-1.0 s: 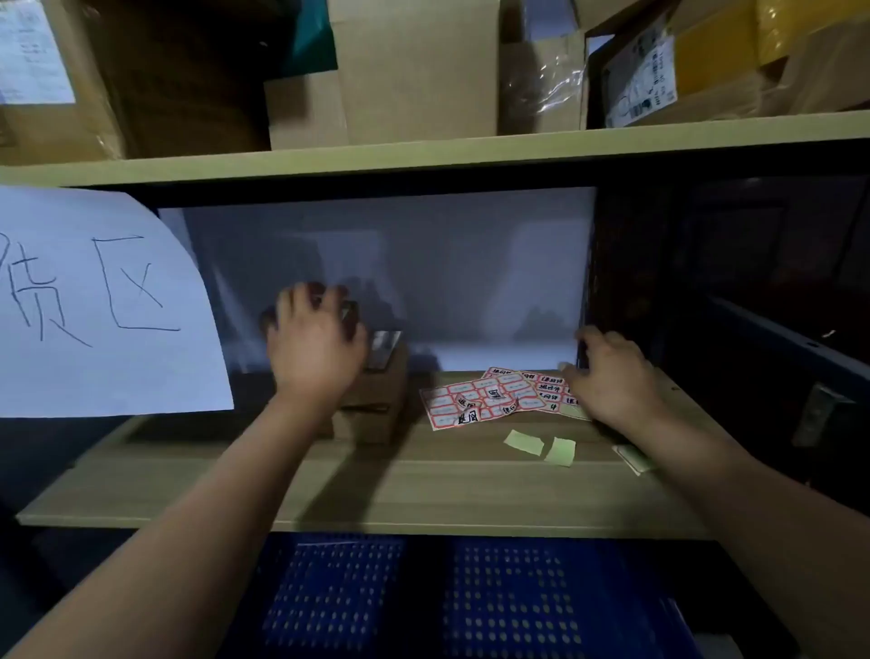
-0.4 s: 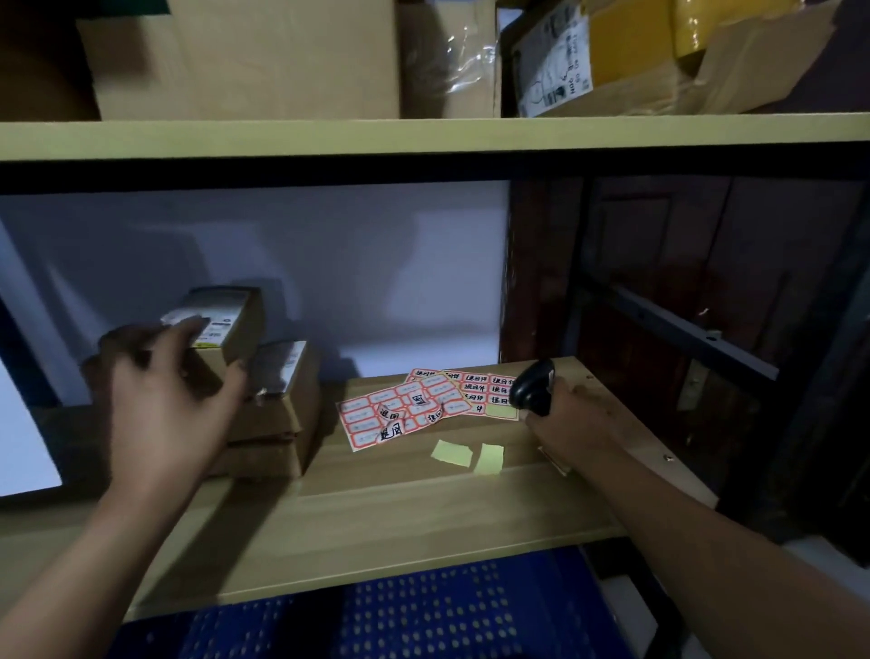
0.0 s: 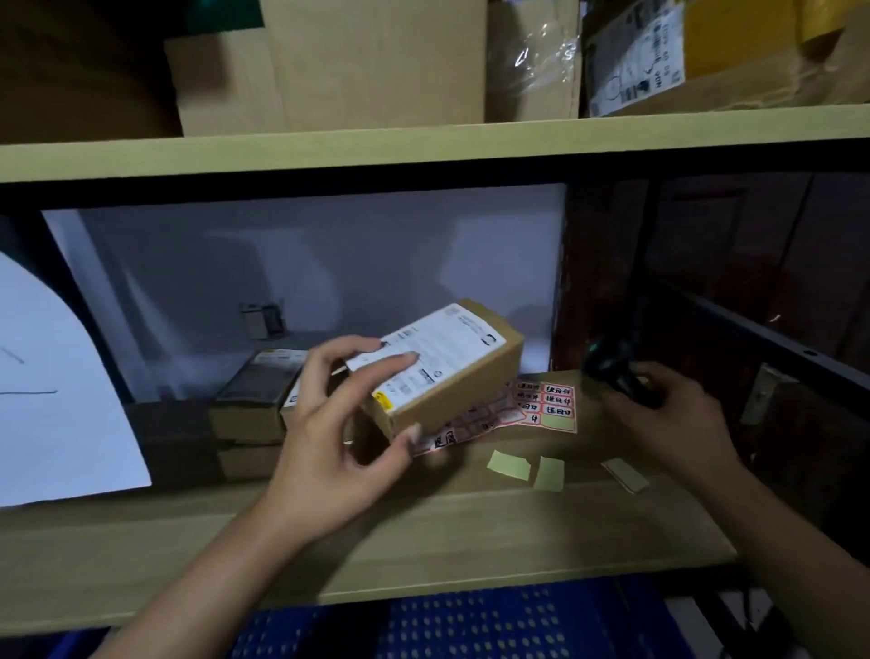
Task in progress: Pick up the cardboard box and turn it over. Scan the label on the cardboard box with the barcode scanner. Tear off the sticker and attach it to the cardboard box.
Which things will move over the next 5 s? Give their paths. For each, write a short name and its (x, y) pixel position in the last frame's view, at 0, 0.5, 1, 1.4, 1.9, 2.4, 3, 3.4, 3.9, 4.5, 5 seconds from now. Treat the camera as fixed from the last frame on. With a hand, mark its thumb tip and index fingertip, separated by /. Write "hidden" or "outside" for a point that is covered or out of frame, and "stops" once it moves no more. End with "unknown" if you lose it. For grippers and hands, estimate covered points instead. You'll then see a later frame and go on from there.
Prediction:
small cardboard box with white shipping label: (438, 367) (499, 417) (458, 349) (415, 363) (418, 384) (415, 384) (419, 391) (406, 395) (425, 421) (412, 422) (422, 429)
black handheld barcode scanner: (623, 374) (594, 385) (559, 404) (608, 404) (503, 395) (508, 391) (508, 395) (590, 355) (598, 409) (614, 428) (614, 428)
left hand: (413, 423)/(408, 362) (424, 433)/(455, 381) (477, 478)/(509, 396) (409, 439)/(433, 414) (404, 462)/(436, 440) (401, 462)/(433, 439) (405, 469)/(434, 446) (389, 468)/(419, 440) (404, 486)/(428, 449) (397, 492)/(420, 457) (410, 494)/(428, 460)
right hand: (605, 397)/(607, 376) (590, 346)/(540, 349) (510, 378)/(492, 373) (572, 350)/(578, 389) (469, 372)/(493, 432) (473, 364)/(498, 426) (474, 371)/(502, 431) (556, 365)/(599, 359) (576, 428)/(625, 388) (494, 422)/(503, 424) (496, 419)/(499, 421)

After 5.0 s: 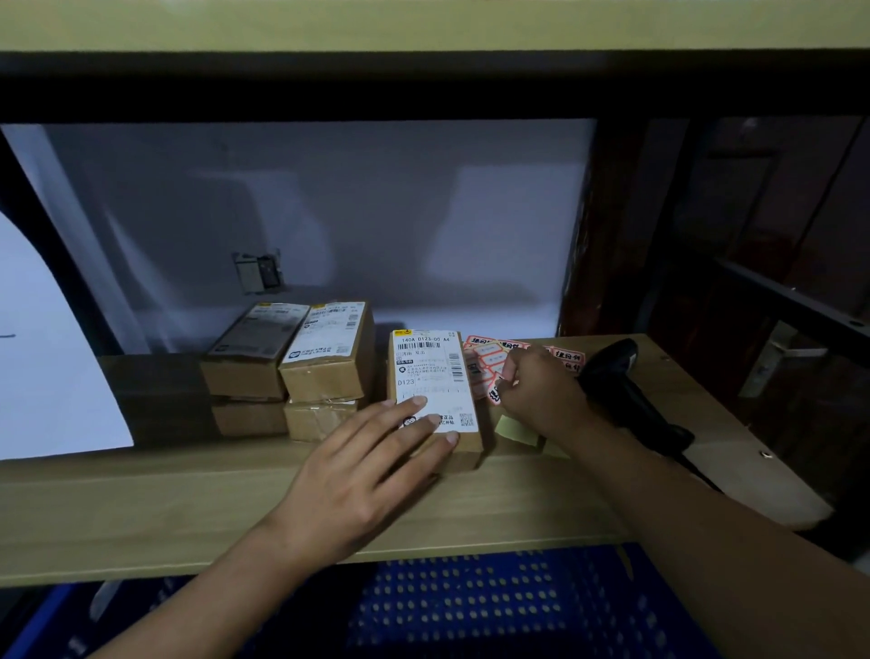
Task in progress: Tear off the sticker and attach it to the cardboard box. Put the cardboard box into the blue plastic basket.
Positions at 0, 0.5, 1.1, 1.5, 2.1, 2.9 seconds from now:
small cardboard box with white shipping label: (434, 391) (409, 348) (398, 347) (391, 359) (418, 514) (426, 635)
red-bordered sticker with handwriting: (500, 389) (432, 359) (408, 364) (391, 380) (415, 521) (446, 622)
left hand: (420, 458)/(439, 423) (396, 427)/(424, 393) (399, 428)/(399, 364) (393, 430)/(370, 369) (419, 611)/(399, 502) outside/(430, 598)
right hand: (506, 384)/(509, 386) (440, 356)/(456, 370) (408, 370)/(440, 341) (413, 369)/(443, 336) (450, 461)/(465, 426) (441, 598)/(438, 598)

